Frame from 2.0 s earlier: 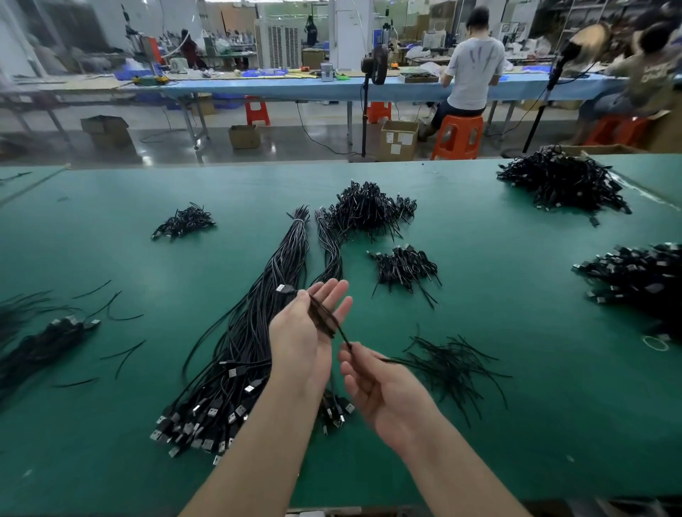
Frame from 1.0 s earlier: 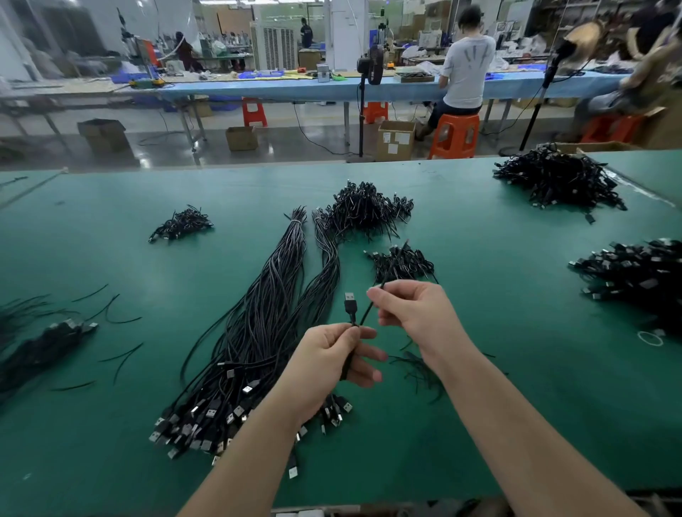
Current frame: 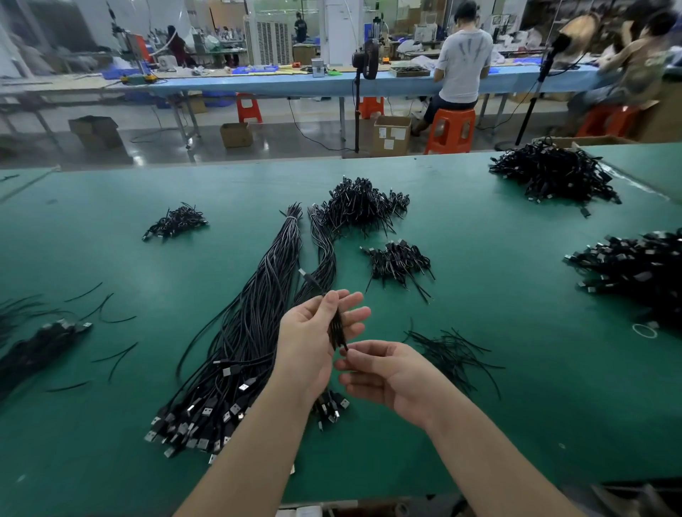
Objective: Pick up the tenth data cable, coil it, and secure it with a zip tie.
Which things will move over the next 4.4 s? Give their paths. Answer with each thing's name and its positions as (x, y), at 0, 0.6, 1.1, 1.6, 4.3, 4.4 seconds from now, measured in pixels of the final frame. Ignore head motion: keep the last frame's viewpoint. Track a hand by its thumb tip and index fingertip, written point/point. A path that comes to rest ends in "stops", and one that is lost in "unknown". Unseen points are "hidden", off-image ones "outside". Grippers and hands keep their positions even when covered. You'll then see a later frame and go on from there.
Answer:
black USB data cable: (336, 325) (350, 326) (358, 330) (353, 333) (360, 345) (361, 344)
left hand: (333, 294)/(347, 297) (354, 308)/(370, 315) (355, 314)/(363, 329) (365, 323)/(349, 318) (344, 322)/(348, 308) (297, 328)/(297, 317)
right hand: (343, 359)/(341, 356) (338, 350)/(337, 341) (355, 351)/(350, 341) (355, 353)/(348, 359) (367, 351)/(365, 371) (365, 350)/(364, 370)

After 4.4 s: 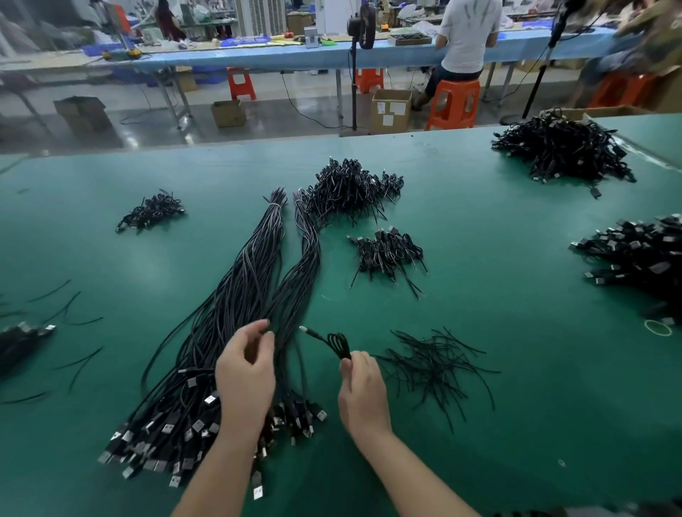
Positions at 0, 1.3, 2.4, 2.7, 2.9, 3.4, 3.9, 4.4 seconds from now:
black USB data cable: (341, 349) (325, 358) (334, 377) (334, 385) (333, 388) (336, 390) (336, 391) (329, 392)
left hand: (266, 335)/(267, 322) (317, 379)/(313, 374) (323, 361)/(323, 360) (328, 371)/(322, 374) (329, 377)/(320, 381) (330, 370)/(325, 373) (322, 373)/(324, 378) (314, 373)/(334, 374)
right hand: (346, 356)/(344, 378) (329, 363)/(327, 383) (326, 380)/(319, 366) (316, 384)/(322, 390) (316, 385)/(317, 388) (325, 388)/(326, 405) (325, 388)/(329, 408) (317, 391)/(317, 391)

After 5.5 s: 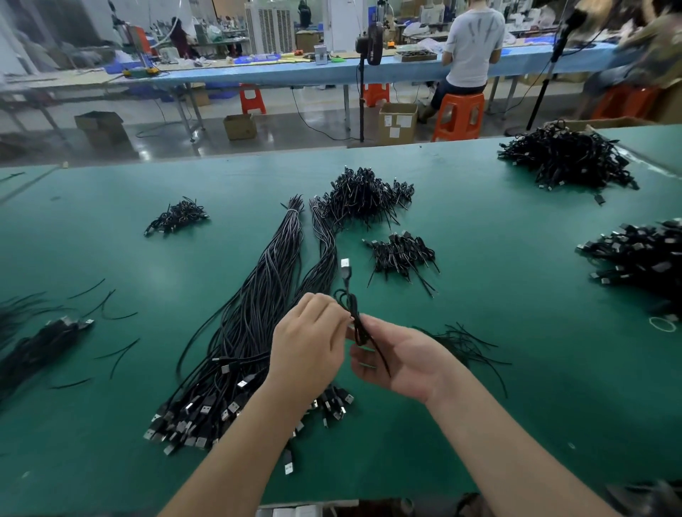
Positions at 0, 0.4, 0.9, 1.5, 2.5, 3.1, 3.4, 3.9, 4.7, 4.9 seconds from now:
black USB data cable: (356, 320) (363, 314) (376, 326) (366, 313) (365, 310) (376, 328) (373, 330) (366, 320) (368, 310) (368, 309)
left hand: (339, 315)/(340, 322) (357, 319)/(354, 330) (355, 320)/(357, 324) (361, 315)/(360, 324) (357, 315)/(360, 318) (359, 319)/(359, 317) (349, 323)/(355, 324) (355, 320)/(356, 320) (358, 311)/(360, 314) (354, 308)/(359, 311)
right hand: (355, 320)/(339, 324) (364, 329)/(350, 317) (374, 310)/(363, 335) (366, 320)/(361, 305) (366, 325)/(355, 311) (371, 313)/(361, 332) (367, 319)/(359, 333) (366, 317)/(356, 315) (368, 319)/(364, 306) (373, 317)/(363, 304)

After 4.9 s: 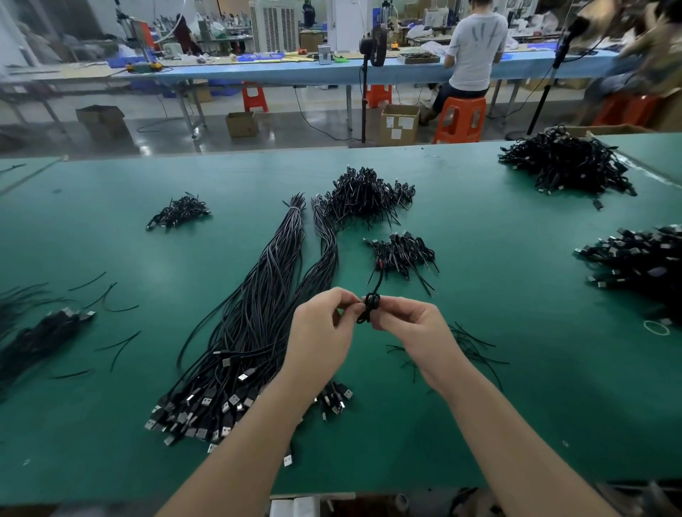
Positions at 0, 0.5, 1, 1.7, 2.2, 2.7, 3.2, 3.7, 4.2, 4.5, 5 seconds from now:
black USB data cable: (370, 305) (374, 311) (372, 316) (367, 300) (369, 304) (374, 307) (368, 302) (375, 315) (375, 307) (386, 317) (381, 315)
thin black tie: (365, 307) (373, 312) (371, 319) (366, 301) (368, 309) (373, 310) (366, 305) (373, 315) (372, 311) (374, 314) (379, 318)
left hand: (356, 304)/(360, 306) (360, 309)/(364, 312) (367, 321)/(369, 326) (355, 302)/(360, 304) (363, 307)/(364, 317) (359, 303)/(360, 311) (354, 302)/(359, 308) (360, 310)/(365, 313) (360, 308)/(365, 312) (357, 313)/(368, 313) (360, 313)/(362, 320)
right hand: (374, 313)/(365, 300) (374, 306)/(366, 300) (373, 317)/(368, 303) (367, 304)/(359, 293) (369, 314)/(366, 296) (371, 301)/(361, 302) (381, 306)/(374, 298) (374, 312)/(361, 318) (378, 314)/(367, 302) (389, 293)/(367, 337) (377, 318)/(375, 311)

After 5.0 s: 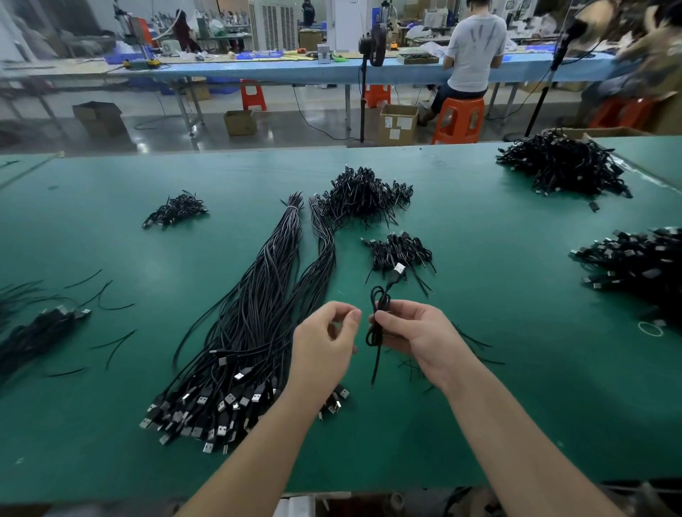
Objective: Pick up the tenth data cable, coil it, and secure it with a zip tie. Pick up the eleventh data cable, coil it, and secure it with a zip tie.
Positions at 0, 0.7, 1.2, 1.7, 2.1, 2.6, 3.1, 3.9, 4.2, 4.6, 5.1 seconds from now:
black USB data cable: (378, 314) (371, 314) (348, 294) (353, 251) (366, 251) (367, 254) stops
thin black tie: (376, 318) (370, 316) (348, 295) hidden hidden hidden hidden hidden hidden hidden hidden
left hand: (357, 312)/(359, 320) (358, 331)/(364, 337) (338, 309)/(336, 328) (354, 260)/(349, 273) (367, 266)/(359, 271) (351, 265)/(358, 257) (335, 242)/(334, 245) (280, 313)/(274, 321) (308, 323)/(305, 321) (313, 333)/(307, 333) (312, 330)/(308, 332)
right hand: (374, 317)/(372, 311) (366, 311)/(375, 311) (356, 309)/(361, 308) (349, 353)/(353, 337) (348, 352)/(352, 339) (348, 353)/(353, 339) (348, 354)/(352, 339) (347, 348)/(350, 330) (348, 349)/(351, 331) (347, 349)/(350, 330) (318, 347)/(318, 344)

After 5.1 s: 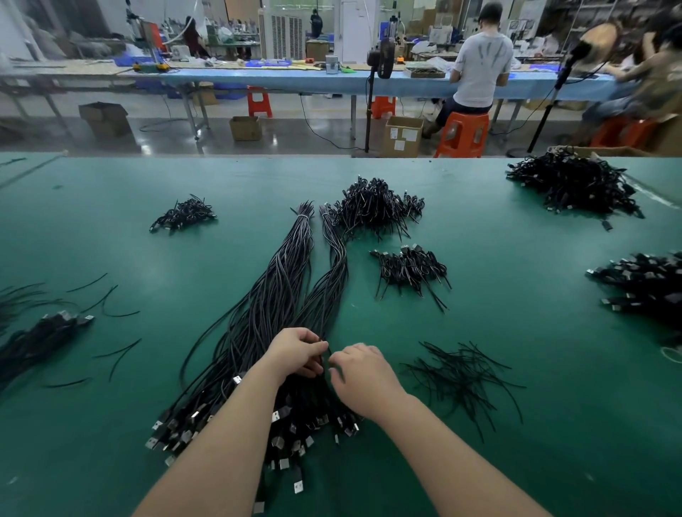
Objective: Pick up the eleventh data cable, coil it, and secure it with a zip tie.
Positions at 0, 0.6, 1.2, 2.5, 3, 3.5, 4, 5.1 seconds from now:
black USB data cable: (328, 353) (329, 354) (335, 317) (379, 339) (357, 359) (361, 371) (373, 308) (339, 306)
left hand: (326, 346)/(321, 347) (327, 344)/(321, 349) (318, 295)/(319, 294) (399, 309)/(401, 300) (394, 299)/(410, 322) (393, 310)/(405, 335) (376, 266)/(407, 281) (316, 282)/(340, 274)
right hand: (333, 365)/(332, 361) (334, 360)/(332, 369) (348, 333)/(340, 341) (393, 269)/(378, 274) (401, 272)/(391, 287) (394, 278)/(388, 295) (373, 312)/(351, 335) (352, 309)/(342, 306)

